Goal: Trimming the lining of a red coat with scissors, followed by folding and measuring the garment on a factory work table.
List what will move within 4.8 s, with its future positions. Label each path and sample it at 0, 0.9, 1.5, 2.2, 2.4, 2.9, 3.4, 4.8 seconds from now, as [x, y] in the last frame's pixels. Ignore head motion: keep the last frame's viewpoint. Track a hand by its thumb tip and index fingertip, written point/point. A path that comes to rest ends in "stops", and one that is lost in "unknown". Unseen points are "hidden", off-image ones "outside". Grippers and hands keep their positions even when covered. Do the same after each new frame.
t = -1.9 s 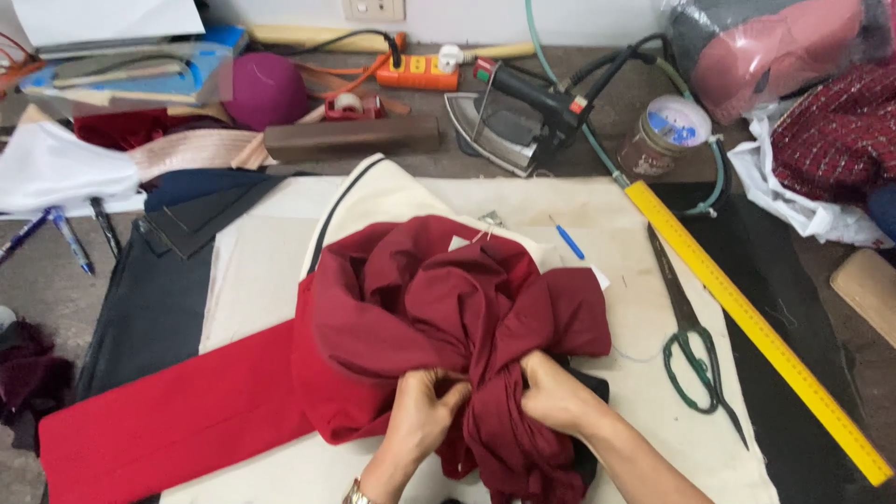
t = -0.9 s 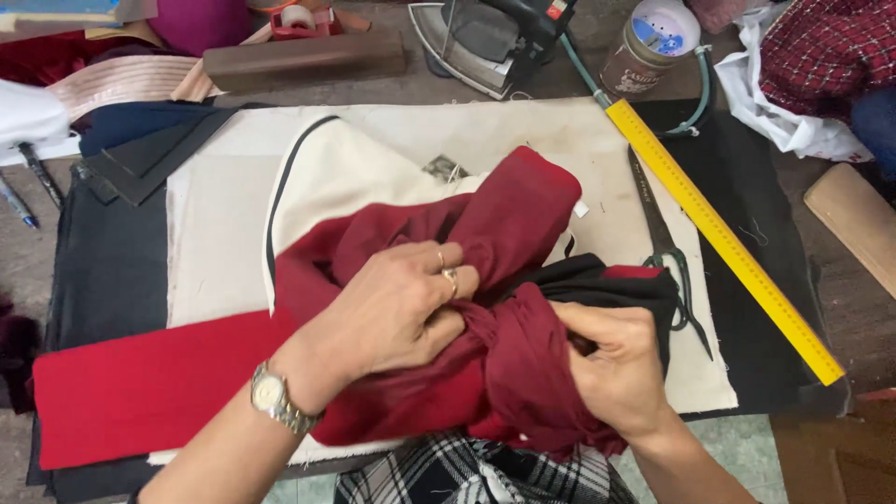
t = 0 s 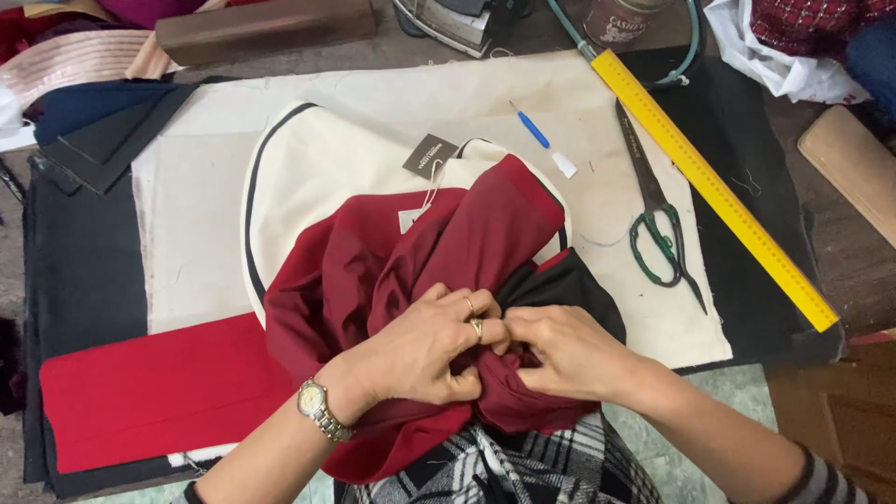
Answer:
red coat with burgundy lining and cream collar: [420, 294] [441, 309] [425, 299] [416, 284] [414, 296] [409, 300] [399, 305] [393, 301]
left hand: [471, 379]/[493, 350] [489, 449]/[476, 424] [472, 415]/[466, 366] [476, 370]/[446, 365] [448, 399]/[444, 373] [462, 378]/[454, 363] [422, 388]/[419, 385] [373, 386]/[381, 404]
right hand: [508, 366]/[504, 357] [558, 364]/[551, 383] [510, 384]/[495, 368] [510, 359]/[506, 350] [498, 370]/[495, 363] [486, 373]/[487, 374] [485, 374]/[496, 379] [537, 288]/[533, 292]

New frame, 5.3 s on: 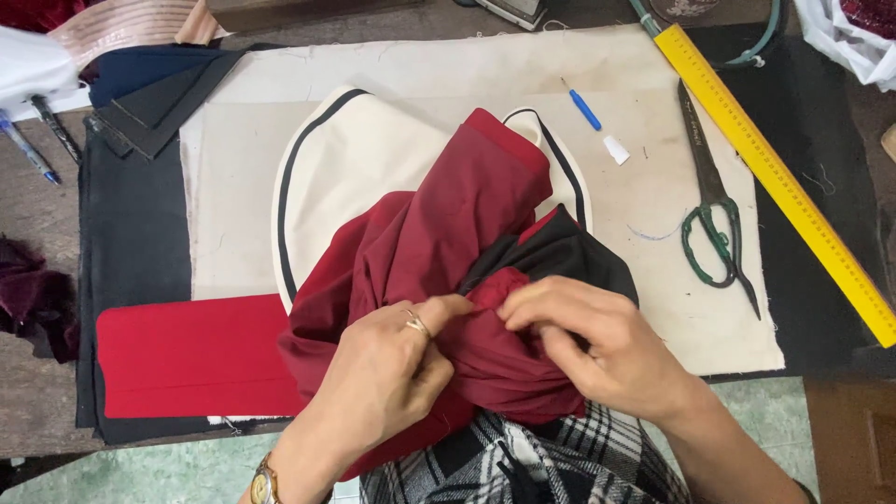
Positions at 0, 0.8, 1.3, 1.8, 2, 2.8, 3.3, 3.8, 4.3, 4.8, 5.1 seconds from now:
red coat with burgundy lining and cream collar: [434, 280] [433, 283] [433, 282] [435, 285] [435, 287] [434, 275] [447, 279] [451, 287] [445, 287] [446, 282] [439, 282]
left hand: [432, 349]/[467, 307] [464, 341]/[471, 339] [439, 331]/[426, 356] [439, 368]/[422, 389] [440, 347]/[423, 335] [472, 301]/[479, 289] [449, 347]/[488, 342] [406, 357]/[425, 360] [377, 338]/[389, 351] [486, 375]/[424, 307] [424, 321]/[426, 311]
right hand: [540, 320]/[512, 330] [490, 338]/[483, 330] [500, 336]/[498, 327] [505, 338]/[517, 352] [515, 305]/[529, 331] [530, 250]/[514, 248] [501, 396]/[497, 395] [587, 355]/[577, 327] [574, 384]/[571, 361] [500, 359]/[502, 360] [511, 347]/[516, 324]

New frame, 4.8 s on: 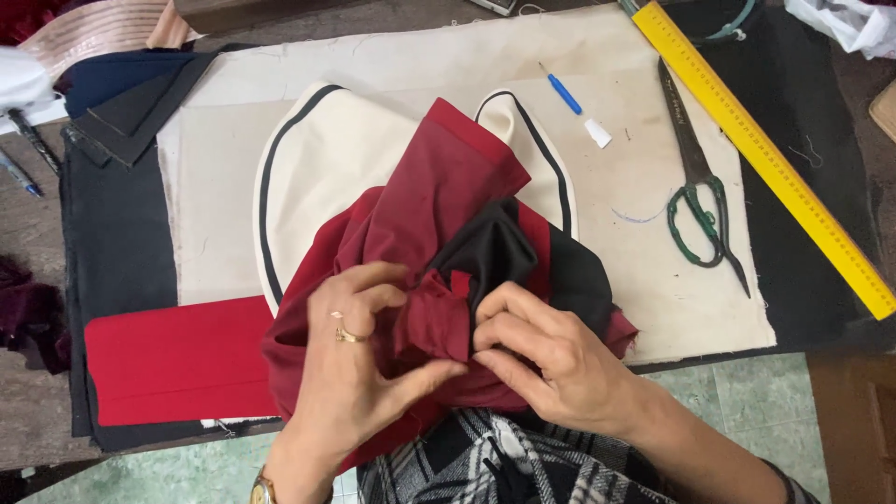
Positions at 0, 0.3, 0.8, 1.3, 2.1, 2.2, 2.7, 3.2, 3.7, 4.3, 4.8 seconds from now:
red coat with burgundy lining and cream collar: [420, 277] [417, 277] [415, 281] [414, 282] [427, 274] [431, 275] [427, 279] [424, 275] [435, 257] [413, 230] [410, 222]
left hand: [465, 368]/[398, 303] [405, 317]/[405, 307] [370, 315]/[389, 333] [488, 381]/[469, 392] [474, 338]/[470, 336] [470, 349]/[477, 336] [491, 361]/[488, 318] [427, 382]/[479, 325] [480, 332]/[485, 272] [448, 299]/[446, 264] [484, 267]/[476, 268]
right hand: [477, 352]/[480, 352] [491, 340]/[495, 315] [553, 371]/[581, 370] [502, 337]/[518, 336] [594, 387]/[597, 394] [595, 385]/[593, 396] [493, 361]/[506, 354] [525, 382]/[544, 370] [560, 277]/[583, 275] [532, 259]/[528, 239] [528, 263]/[531, 251]

